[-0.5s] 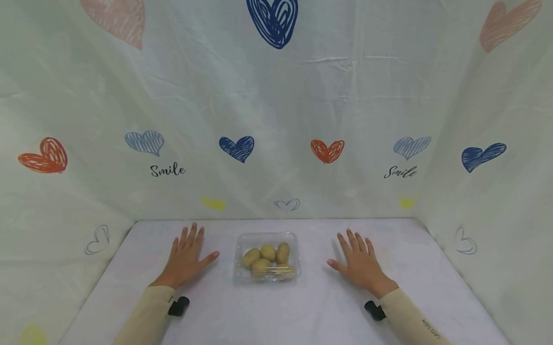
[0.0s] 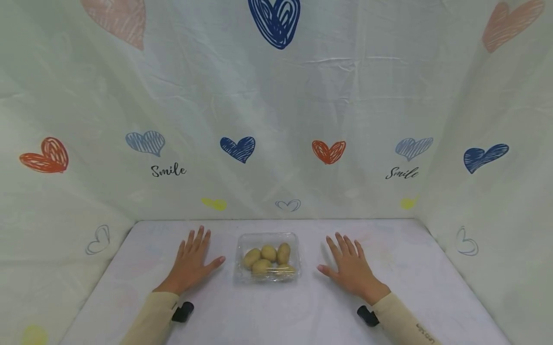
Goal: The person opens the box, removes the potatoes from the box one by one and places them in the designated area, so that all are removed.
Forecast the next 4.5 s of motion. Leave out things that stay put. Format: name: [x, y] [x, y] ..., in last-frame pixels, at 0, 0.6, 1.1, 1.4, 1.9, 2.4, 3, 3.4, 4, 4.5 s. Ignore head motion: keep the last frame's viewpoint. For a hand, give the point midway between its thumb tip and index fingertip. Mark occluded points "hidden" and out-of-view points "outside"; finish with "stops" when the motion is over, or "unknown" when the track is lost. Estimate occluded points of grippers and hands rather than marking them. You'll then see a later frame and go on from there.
left hand: [211, 248] [223, 253] [233, 258] [238, 261] [246, 265] [248, 265] stops
right hand: [323, 255] [312, 259] [301, 263] [296, 266] [289, 268] [286, 268] stops

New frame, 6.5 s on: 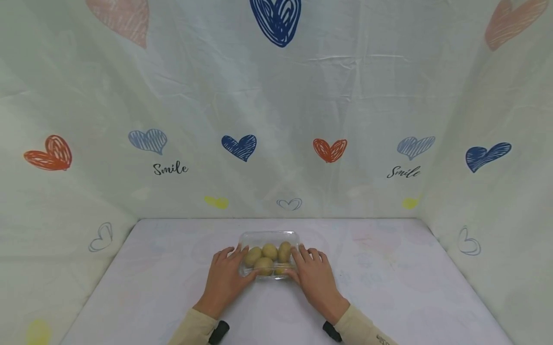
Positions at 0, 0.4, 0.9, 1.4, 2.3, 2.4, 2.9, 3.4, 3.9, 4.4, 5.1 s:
left hand: [249, 263] [249, 263] [240, 261] [242, 259] [235, 258] stops
right hand: [285, 263] [285, 263] [286, 263] [286, 259] [292, 238] [293, 236] [295, 228] [295, 227] [295, 229] [292, 237] [283, 254]

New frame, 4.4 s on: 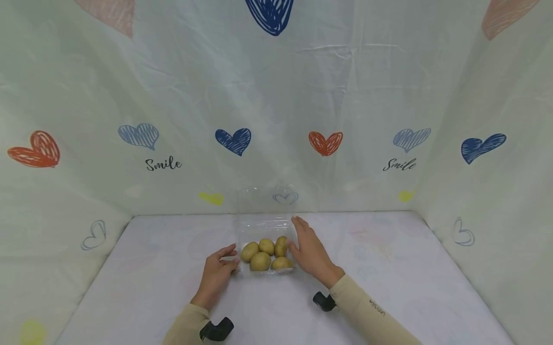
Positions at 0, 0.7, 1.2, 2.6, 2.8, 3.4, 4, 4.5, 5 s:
round yellow potato: [260, 262] [260, 262] [260, 262] [260, 264] [261, 263] [276, 250] [301, 243] [319, 243] [323, 250]
right hand: [289, 232] [279, 249] [270, 258] [255, 269] [256, 267] [272, 255] [300, 247] [318, 248] [322, 255]

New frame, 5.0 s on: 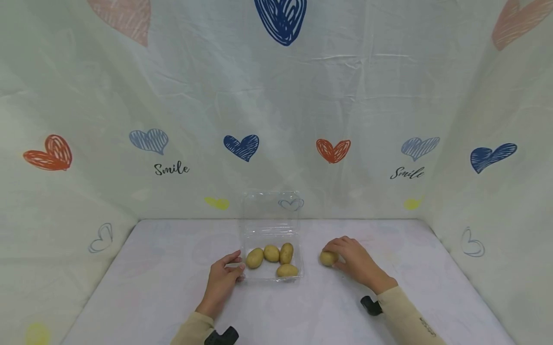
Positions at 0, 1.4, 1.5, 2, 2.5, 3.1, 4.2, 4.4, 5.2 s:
right hand: [328, 262] [335, 258] [335, 257] [332, 255] [307, 255] [287, 261] [277, 271] [276, 273] [276, 277]

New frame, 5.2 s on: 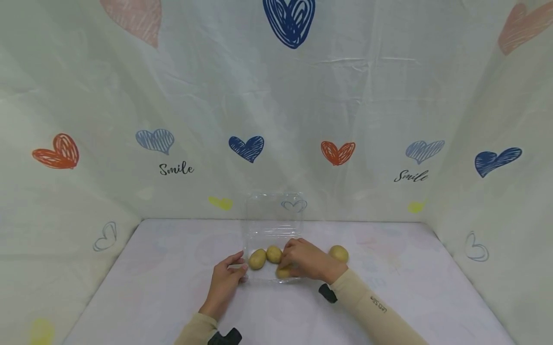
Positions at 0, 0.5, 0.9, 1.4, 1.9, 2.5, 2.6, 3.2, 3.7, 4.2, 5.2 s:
oval yellow potato: [285, 272] [281, 271] [281, 272] [281, 272] [281, 271] [280, 269] [282, 267] [296, 260] [312, 255] [331, 256] [357, 250]
right hand: [279, 278] [275, 278] [274, 278] [273, 278] [273, 278] [275, 274] [276, 273] [291, 267] [308, 262] [327, 261] [355, 253]

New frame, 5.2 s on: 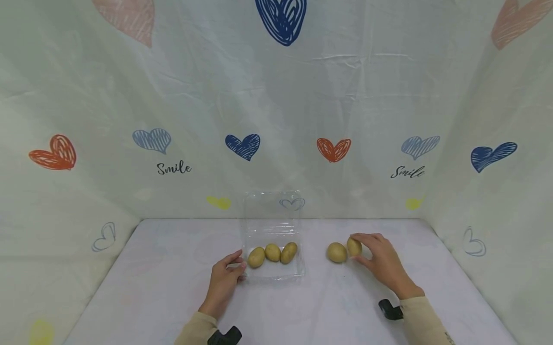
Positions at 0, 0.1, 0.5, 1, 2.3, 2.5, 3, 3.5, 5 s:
right hand: [352, 250] [354, 250] [354, 253] [352, 254] [312, 255] [304, 255] [288, 256] [284, 257] [282, 262]

